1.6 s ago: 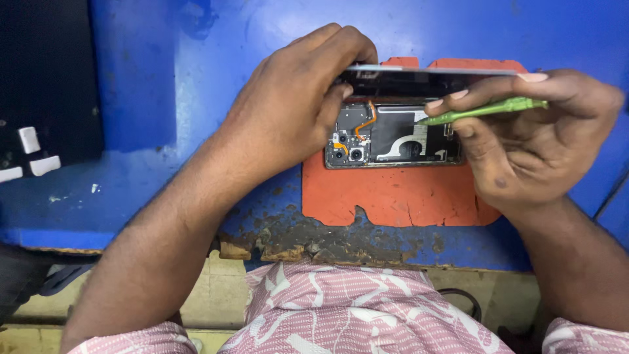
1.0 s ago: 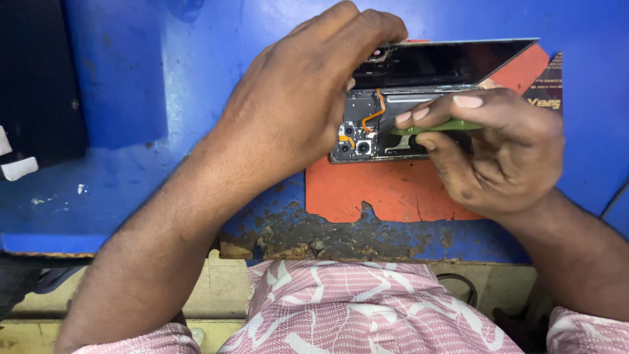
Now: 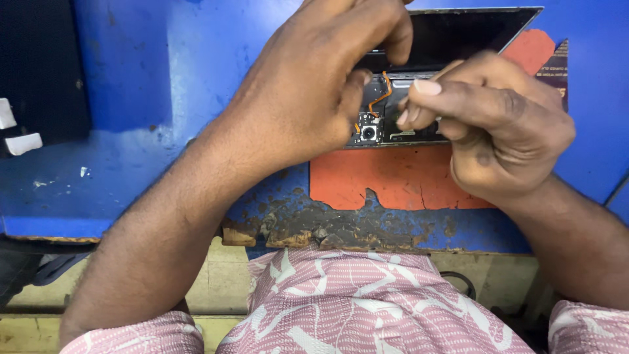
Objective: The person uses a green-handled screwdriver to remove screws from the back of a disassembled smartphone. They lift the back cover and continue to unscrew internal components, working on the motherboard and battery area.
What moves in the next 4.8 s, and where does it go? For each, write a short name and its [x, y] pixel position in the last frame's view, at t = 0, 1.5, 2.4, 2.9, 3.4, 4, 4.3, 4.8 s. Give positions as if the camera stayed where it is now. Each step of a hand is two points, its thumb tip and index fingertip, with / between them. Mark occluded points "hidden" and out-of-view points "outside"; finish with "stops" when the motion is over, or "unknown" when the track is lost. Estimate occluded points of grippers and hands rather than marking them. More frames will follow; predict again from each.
green-handled screwdriver: [405, 106] [402, 120] [440, 95] [445, 60] [453, 54] [398, 126] [417, 148] [450, 119]
phone back cover: [442, 38] [439, 35] [439, 31] [427, 35] [429, 35] [442, 36] [441, 38] [447, 40]
left hand: [348, 82]/[386, 52] [363, 100]/[377, 93] [375, 99]/[379, 87] [380, 103]/[385, 89] [376, 100]/[382, 89] [368, 98]/[372, 87] [370, 94]/[380, 86] [376, 90]/[372, 82]
right hand: [417, 134]/[421, 87] [408, 115]/[412, 90] [426, 101]/[458, 52] [431, 70]/[464, 11] [440, 57]/outside [409, 119]/[415, 105] [408, 173]/[406, 164] [425, 120]/[414, 105]

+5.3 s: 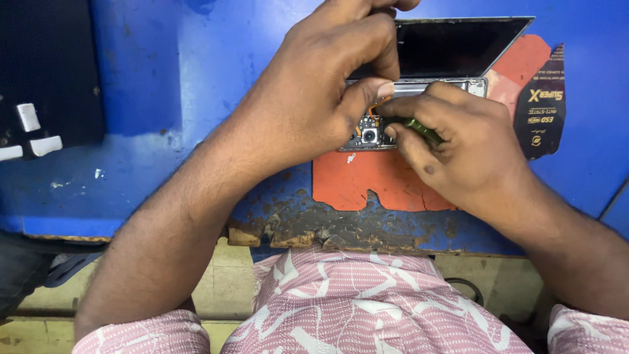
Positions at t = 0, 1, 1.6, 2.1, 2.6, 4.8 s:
green-handled screwdriver: [421, 129] [409, 120] [408, 119] [407, 118] [402, 120] hidden
phone back cover: [440, 47] [437, 50] [436, 51] [438, 51] [437, 52] [403, 2]
left hand: [380, 90]/[368, 80] [383, 92]/[368, 85] [387, 97]/[370, 87] [385, 95]/[369, 88] [379, 95]/[369, 85] outside
right hand: [397, 132]/[389, 109] [386, 129]/[398, 110] [389, 133]/[397, 109] [382, 127]/[394, 100] [379, 128]/[391, 98] outside

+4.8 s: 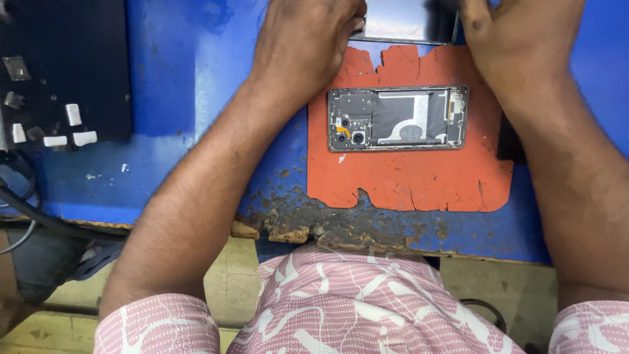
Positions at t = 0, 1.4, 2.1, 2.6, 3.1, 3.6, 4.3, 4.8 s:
green-handled screwdriver: hidden hidden [548, 13] [562, 55] [541, 35] [528, 28] [500, 53] [447, 76]
phone back cover: [398, 20] [409, 6] [387, 13] stops
opened smartphone body: [397, 119] [397, 119] [411, 113] [414, 114] [404, 117] [404, 117] [419, 118] [421, 120]
left hand: [359, 17]/[360, 10] [381, 16]/[388, 8] [358, 151]/[361, 148] [364, 153]/[366, 150] [337, 130]/[357, 121] outside [354, 161]/[359, 80] [356, 164]/[367, 73]
right hand: outside/[486, 5] [430, 49]/[458, 0] [538, 32]/[523, 35] [603, 31]/[547, 55] [628, 29]/[560, 38] [609, 21]/[543, 31] [502, 54]/[514, 31] [434, 73]/[460, 55]

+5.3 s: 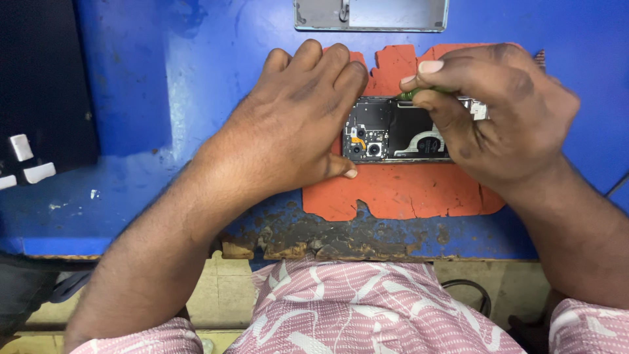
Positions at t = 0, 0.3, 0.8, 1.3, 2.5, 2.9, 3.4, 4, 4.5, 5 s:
green-handled screwdriver: [418, 94] [406, 92] [435, 67] [419, 75] [422, 75] [468, 70] [463, 74] [437, 94] [427, 99] [418, 104]
left hand: [345, 177]/[353, 82] [344, 174]/[356, 84] [364, 83]/[368, 74] [382, 103]/[384, 82] [387, 104]/[387, 84] [388, 97]/[382, 79] [388, 91]/[376, 81] [373, 63]/[367, 48] outside/[349, 16] [358, 2]/outside
right hand: [414, 91]/[441, 65] [413, 85]/[426, 61] [433, 68]/[421, 50] [415, 73]/[409, 44] [433, 55]/[424, 42] [472, 61]/[500, 31] [480, 66]/[500, 40] [445, 78]/[451, 63] [424, 101]/[413, 100] [436, 78]/[412, 79]

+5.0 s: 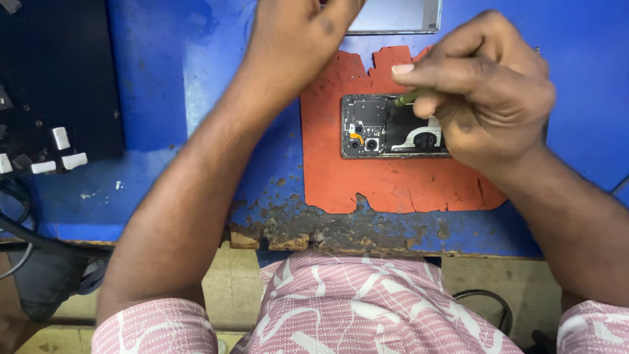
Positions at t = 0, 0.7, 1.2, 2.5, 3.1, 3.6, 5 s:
green-handled screwdriver: [407, 98] [397, 99] [413, 93] [411, 75] [380, 92] [389, 80] [386, 83]
left hand: [354, 13]/[345, 7] [334, 45]/[348, 25] [337, 2]/[342, 1] [354, 39]/[362, 29] [372, 23]/[373, 11] [374, 24]/[380, 5] [356, 91]/[360, 82]
right hand: [423, 76]/[398, 74] [416, 79]/[386, 69] [412, 81]/[392, 67] [418, 70]/[420, 37] [384, 84]/[377, 68] [391, 75]/[377, 51] [392, 73]/[369, 54]

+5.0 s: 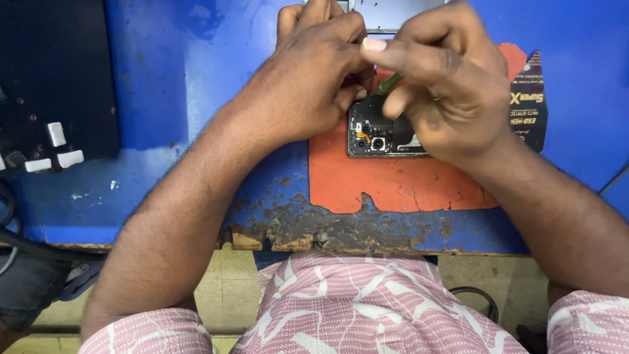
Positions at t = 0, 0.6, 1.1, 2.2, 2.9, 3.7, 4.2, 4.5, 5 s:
green-handled screwdriver: [390, 83] [409, 80] [401, 84] [388, 88] [392, 85] [456, 43] [454, 39] [396, 79] [376, 91]
left hand: [356, 91]/[361, 82] [353, 94]/[363, 85] [353, 94]/[360, 84] [354, 93]/[362, 82] [349, 95]/[361, 84] [369, 65]/[372, 54] unknown
right hand: [395, 73]/[375, 53] [420, 71]/[413, 40] [398, 72]/[394, 49] [420, 76]/[377, 66] [399, 80]/[376, 54] [452, 50]/[473, 12] [456, 56]/[475, 18] [399, 75]/[403, 49] [371, 108]/[369, 63]

